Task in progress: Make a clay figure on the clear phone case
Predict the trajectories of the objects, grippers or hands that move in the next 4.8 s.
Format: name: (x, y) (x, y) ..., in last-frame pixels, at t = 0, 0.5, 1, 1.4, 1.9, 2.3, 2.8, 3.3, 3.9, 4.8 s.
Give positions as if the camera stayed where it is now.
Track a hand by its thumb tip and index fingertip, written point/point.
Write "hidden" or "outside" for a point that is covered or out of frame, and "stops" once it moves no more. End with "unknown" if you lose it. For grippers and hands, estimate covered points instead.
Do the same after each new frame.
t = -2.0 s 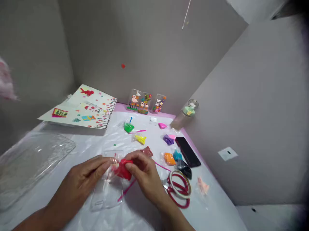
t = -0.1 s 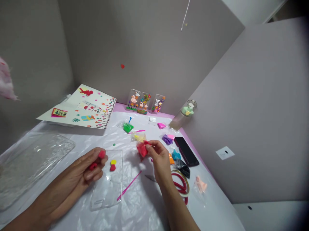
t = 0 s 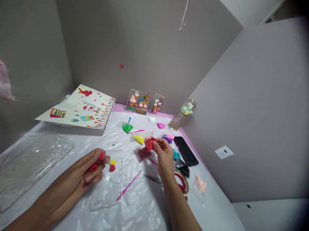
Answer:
small red clay piece: (102, 156) (101, 164) (100, 171) (109, 174) (114, 166) (114, 166) (113, 167) (114, 168) (128, 160) hidden
small red clay piece: (93, 168) (100, 166) (105, 164) hidden hidden hidden hidden hidden (103, 158) hidden
left hand: (103, 149)/(103, 164) (110, 157)/(103, 172) (106, 157)/(113, 153) (102, 156)/(118, 155) (118, 168)/(115, 161) (113, 171)/(115, 169) (114, 171)/(115, 170) (115, 170)/(114, 171) (106, 157)/(109, 152) (109, 156)/(108, 171)
right hand: (153, 140)/(153, 141) (149, 144)/(151, 138) (121, 166)/(115, 163) (104, 176)/(105, 175) (112, 169)/(118, 163) (110, 169)/(118, 165) (108, 174)/(114, 167) (116, 171)/(111, 171) (128, 158)/(125, 155) (124, 157)/(121, 168)

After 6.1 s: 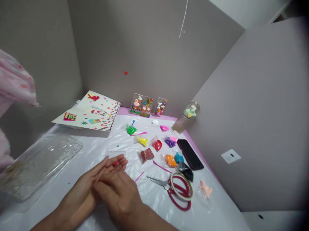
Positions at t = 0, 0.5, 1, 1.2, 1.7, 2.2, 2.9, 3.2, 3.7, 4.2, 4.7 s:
small red clay piece: hidden hidden hidden hidden (99, 170) (110, 172) (119, 165) (118, 169) (118, 168) hidden hidden
small red clay piece: (115, 164) (111, 157) (111, 156) hidden hidden hidden hidden hidden hidden (115, 163) (113, 160)
left hand: (113, 163)/(120, 157) (95, 151)/(113, 150) (93, 148)/(114, 150) (99, 151)/(117, 152) (99, 148)/(114, 148) (109, 154)/(122, 156) (121, 164)/(121, 163) (122, 165)/(116, 170) (120, 165)/(117, 168) (116, 164)/(114, 157) (106, 161)/(114, 155)
right hand: (96, 191)/(90, 185) (70, 226)/(83, 181) (81, 208)/(79, 187) (83, 207)/(99, 167) (75, 226)/(80, 190) (110, 174)/(107, 172) (119, 167)/(118, 167) (117, 170)/(117, 172) (116, 171)/(113, 169) (109, 180)/(103, 178) (92, 191)/(89, 182)

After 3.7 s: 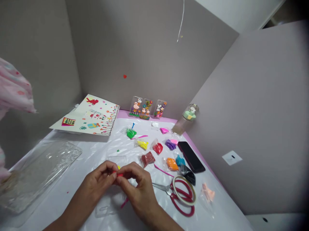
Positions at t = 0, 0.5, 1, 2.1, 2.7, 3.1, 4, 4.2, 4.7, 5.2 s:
small red clay piece: (120, 175) hidden hidden hidden hidden hidden (96, 188) (96, 183) (100, 185) (100, 189)
small red clay piece: hidden (116, 169) (114, 165) (112, 157) hidden hidden hidden hidden hidden hidden
left hand: (121, 171)/(118, 174) (117, 170)/(115, 163) (106, 167)/(115, 161) (95, 154)/(111, 152) (113, 166)/(113, 162) unknown
right hand: (117, 178)/(114, 176) (110, 188)/(104, 186) (93, 200)/(89, 191) outside/(85, 195) (86, 216)/(86, 205) (86, 215)/(79, 207) (103, 190)/(101, 177) (89, 209)/(98, 176) (87, 215)/(102, 171) (79, 227)/(98, 174)

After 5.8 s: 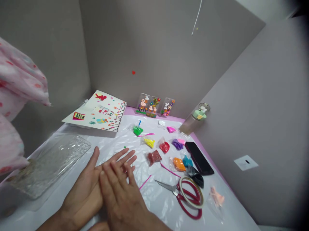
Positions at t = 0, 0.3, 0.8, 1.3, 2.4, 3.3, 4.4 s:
small red clay piece: hidden hidden hidden (111, 183) (129, 167) (125, 170) (126, 172)
left hand: (105, 150)/(124, 152) (106, 150)/(126, 150) (105, 150)/(125, 151) (112, 151)/(129, 148) (127, 171)/(130, 162) (125, 170)/(128, 171) (125, 169)/(124, 175)
right hand: (85, 221)/(100, 174) (84, 222)/(102, 172) (85, 220)/(102, 173) (121, 178)/(121, 158) (129, 165)/(125, 170) (125, 169)/(124, 172) (122, 174)/(122, 171)

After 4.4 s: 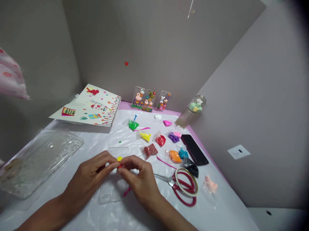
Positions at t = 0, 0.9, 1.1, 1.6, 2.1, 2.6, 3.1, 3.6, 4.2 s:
small red clay piece: (120, 167) (121, 162) (124, 160) (123, 162) (123, 164) stops
left hand: (119, 163)/(118, 169) (117, 160)/(118, 167) (113, 165)/(109, 169) (111, 171)/(107, 172) (111, 172)/(107, 172) (111, 173)/(106, 173) (111, 172)/(107, 172) (112, 171)/(107, 172) (114, 168)/(110, 171)
right hand: (116, 169)/(116, 166) (122, 162)/(119, 164) (127, 161)/(124, 161) (126, 164)/(123, 164) stops

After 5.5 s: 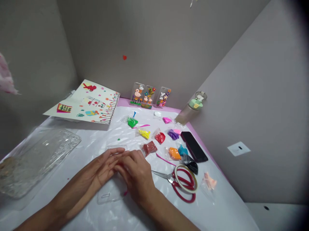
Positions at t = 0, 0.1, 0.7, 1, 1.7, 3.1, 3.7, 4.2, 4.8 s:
small red clay piece: hidden hidden (119, 162) (117, 165) (113, 159) (109, 157) (119, 162) stops
left hand: (111, 149)/(122, 150) (108, 147)/(117, 149) (119, 164)/(118, 159) (119, 168)/(123, 162) (116, 162)/(115, 164) (111, 152)/(106, 163) (119, 160)/(118, 164) (119, 164)/(123, 158) (119, 164)/(121, 160)
right hand: (117, 163)/(115, 164) (123, 159)/(119, 159) (122, 158)/(123, 158) (119, 160)/(117, 170) (123, 154)/(118, 166) (130, 158)/(127, 150) (117, 165)/(116, 159) (119, 162)/(115, 162) (120, 162)/(118, 162)

